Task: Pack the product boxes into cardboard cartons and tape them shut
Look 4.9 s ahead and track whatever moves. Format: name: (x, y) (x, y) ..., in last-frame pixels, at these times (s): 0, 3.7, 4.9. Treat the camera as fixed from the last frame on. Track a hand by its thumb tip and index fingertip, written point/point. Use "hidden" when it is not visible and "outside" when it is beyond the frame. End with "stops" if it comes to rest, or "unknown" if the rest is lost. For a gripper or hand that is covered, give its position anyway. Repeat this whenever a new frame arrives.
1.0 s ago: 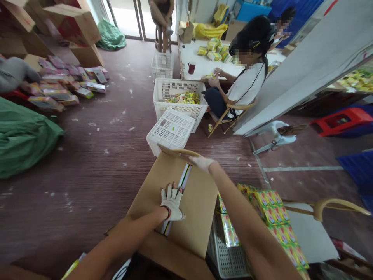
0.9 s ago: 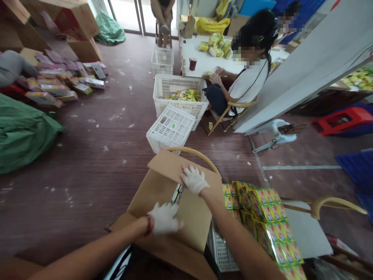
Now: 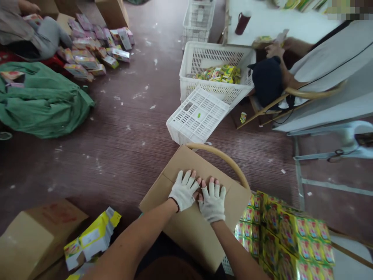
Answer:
yellow tape dispenser: hidden (262, 259) (163, 163)
left hand: (199, 193)/(201, 179) (214, 206)/(216, 187) (179, 180)/(166, 167)
right hand: (202, 194)/(203, 181) (268, 260)/(256, 262) (167, 179)/(171, 175)

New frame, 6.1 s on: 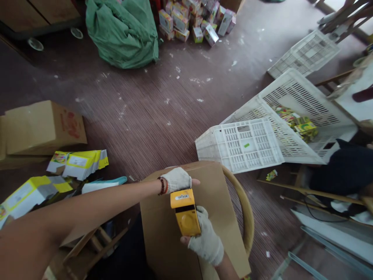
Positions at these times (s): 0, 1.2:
yellow tape dispenser: (186, 212) (190, 205)
left hand: (199, 181)/(182, 189) (185, 164)/(177, 160)
right hand: (179, 239)/(184, 225) (192, 226)/(192, 218)

